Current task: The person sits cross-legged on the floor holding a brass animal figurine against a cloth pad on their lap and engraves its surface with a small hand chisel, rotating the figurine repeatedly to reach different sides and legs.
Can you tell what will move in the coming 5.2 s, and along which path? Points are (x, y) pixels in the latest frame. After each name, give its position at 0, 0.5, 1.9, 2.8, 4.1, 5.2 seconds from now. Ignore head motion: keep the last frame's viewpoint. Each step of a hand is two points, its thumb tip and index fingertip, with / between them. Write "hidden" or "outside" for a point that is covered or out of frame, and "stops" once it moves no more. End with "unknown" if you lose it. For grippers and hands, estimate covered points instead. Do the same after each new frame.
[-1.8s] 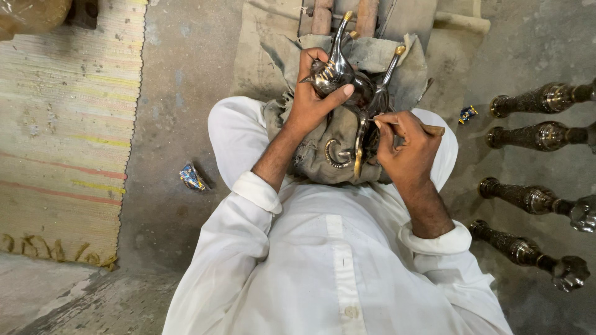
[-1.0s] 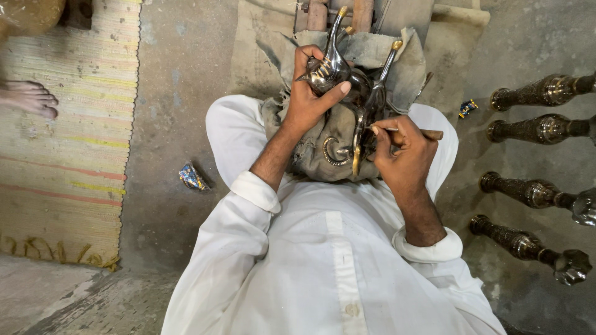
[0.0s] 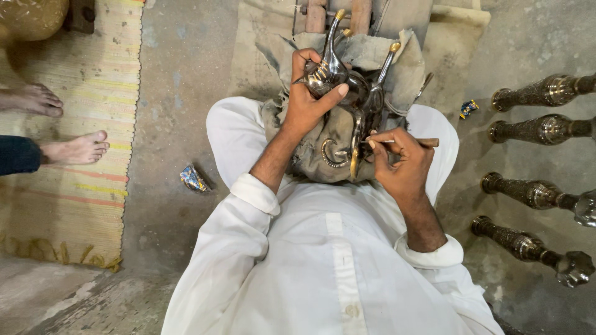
dark brass horned animal figurine: (355, 94) (356, 93) (353, 147) (351, 115) (351, 95) (353, 97)
small wooden-handled engraving chisel: (403, 141) (420, 112) (414, 164) (431, 153) (378, 40) (382, 38)
left hand: (345, 87)/(320, 61) (351, 81)/(327, 52) (283, 150)/(291, 150) (295, 118)/(293, 100) (320, 34)/(337, 34) (329, 25)/(338, 31)
right hand: (373, 142)/(376, 139) (395, 109)/(402, 103) (377, 168)/(384, 133) (401, 171)/(396, 161) (350, 53)/(348, 45) (354, 56)/(355, 52)

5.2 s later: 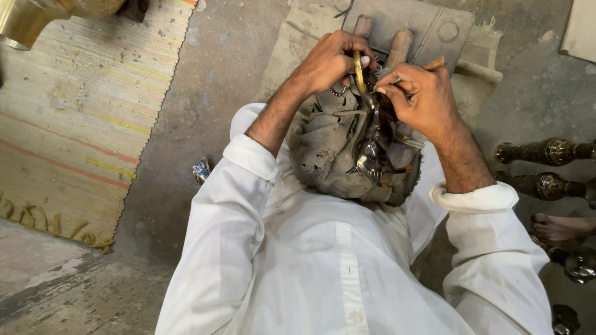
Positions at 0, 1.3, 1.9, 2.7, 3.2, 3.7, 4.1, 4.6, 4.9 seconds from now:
dark brass horned animal figurine: (373, 123) (374, 124) (374, 125) (375, 127) (376, 128) (385, 143) (388, 146) (388, 149) (391, 152)
small wooden-handled engraving chisel: (410, 76) (412, 73) (412, 76) (416, 84) (424, 93) (433, 135) (438, 137) (441, 141) (445, 144)
left hand: (364, 57)/(370, 63) (362, 61)/(370, 66) (355, 66)/(369, 67) (359, 66)/(368, 69) (361, 69)/(367, 68) (383, 91)/(387, 82) (381, 94)/(392, 87) (390, 98)/(394, 89) (392, 106)/(396, 94)
right hand: (382, 87)/(384, 84) (381, 81)/(383, 77) (383, 86)/(383, 83) (387, 96)/(388, 94) (396, 98)/(397, 94) (403, 128)/(409, 123) (408, 127)/(412, 122) (408, 134)/(412, 133) (412, 138)/(415, 137)

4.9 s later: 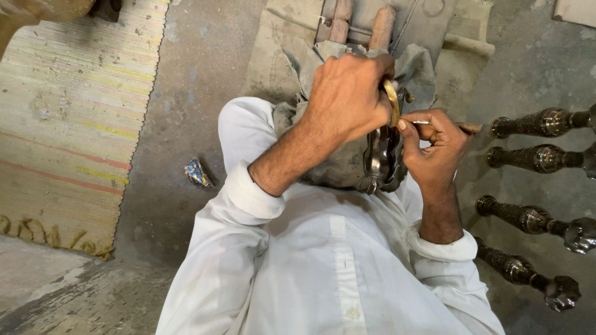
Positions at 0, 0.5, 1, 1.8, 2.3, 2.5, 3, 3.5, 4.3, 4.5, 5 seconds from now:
dark brass horned animal figurine: (382, 137) (387, 146) (388, 149) (384, 152) (387, 150) (383, 137) (376, 133) stops
small wooden-handled engraving chisel: (438, 125) (441, 133) (441, 141) (436, 149) (439, 142) (435, 129) (426, 111) (427, 112) (425, 126) (425, 128) (425, 131)
left hand: (380, 89)/(382, 77) (392, 101)/(388, 85) (392, 102)/(390, 85) (392, 101)/(391, 88) (394, 100)/(389, 87) (381, 91)/(383, 79) (373, 87)/(371, 81) stops
right hand: (403, 120)/(407, 119) (407, 130)/(412, 126) (407, 134)/(413, 131) (401, 139)/(405, 136) (408, 134)/(414, 131) (409, 123)/(414, 120) (396, 109)/(399, 105) (394, 113)/(397, 109) (394, 122)/(397, 121) (393, 125)/(396, 123) (393, 131)/(397, 128)

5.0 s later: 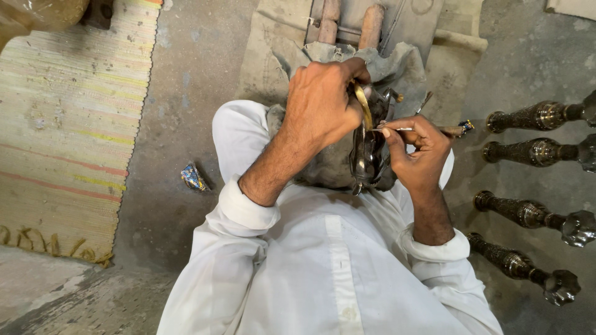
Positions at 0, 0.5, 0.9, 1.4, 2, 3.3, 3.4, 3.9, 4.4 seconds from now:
dark brass horned animal figurine: (368, 136) (375, 134) (355, 109) (355, 119) (358, 124) (361, 121) stops
small wooden-handled engraving chisel: (418, 129) (414, 140) (394, 91) (402, 97) (400, 96) (408, 104) (407, 107) (405, 111) (430, 164)
left hand: (363, 90)/(361, 82) (354, 105)/(360, 84) (334, 100)/(320, 84) (336, 106)/(336, 97) (355, 102)/(340, 103) (366, 90)/(349, 89) (367, 90)/(349, 89) (371, 86)/(352, 84) (369, 105)/(348, 97)
right hand: (386, 130)/(390, 127) (362, 173)/(406, 116) (367, 146)/(376, 75) (370, 119)/(379, 88) (368, 107)/(371, 101) (378, 114)/(376, 109) (379, 117)/(377, 110) (375, 117)/(373, 111) (425, 165)/(405, 174)

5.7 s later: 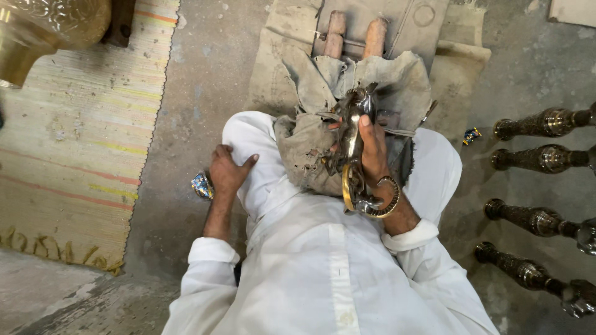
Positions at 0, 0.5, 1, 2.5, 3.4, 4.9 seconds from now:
left hand: (261, 156)/(232, 147) (259, 157)/(237, 153) (258, 155)/(232, 146) (272, 130)/(270, 122) (359, 79)/(367, 91) (359, 79)/(368, 92)
right hand: (369, 116)/(343, 117) (366, 119)/(344, 115) (355, 125)/(341, 119) (357, 126)/(343, 119) (385, 121)/(391, 112) (377, 129)/(379, 123)

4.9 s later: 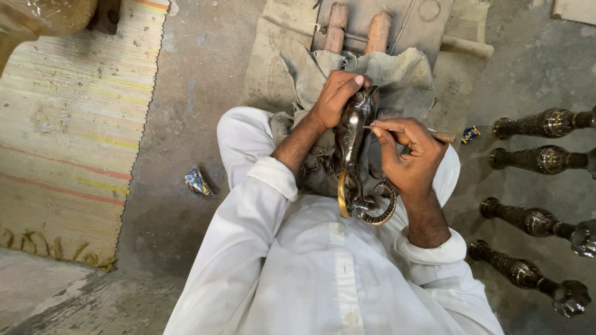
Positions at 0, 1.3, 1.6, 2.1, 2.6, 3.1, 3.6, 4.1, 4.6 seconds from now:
small wooden-handled engraving chisel: (408, 132) (404, 146) (402, 147) (411, 121) (411, 110) (409, 119) (407, 130) (407, 134) (407, 138)
right hand: (378, 128)/(380, 123) (375, 144)/(376, 138) (372, 147)/(375, 140) (382, 120)/(385, 113) (378, 107)/(383, 100) (378, 118)/(382, 111) (378, 128)/(376, 121) (377, 129)/(380, 122) (378, 135)/(377, 127)

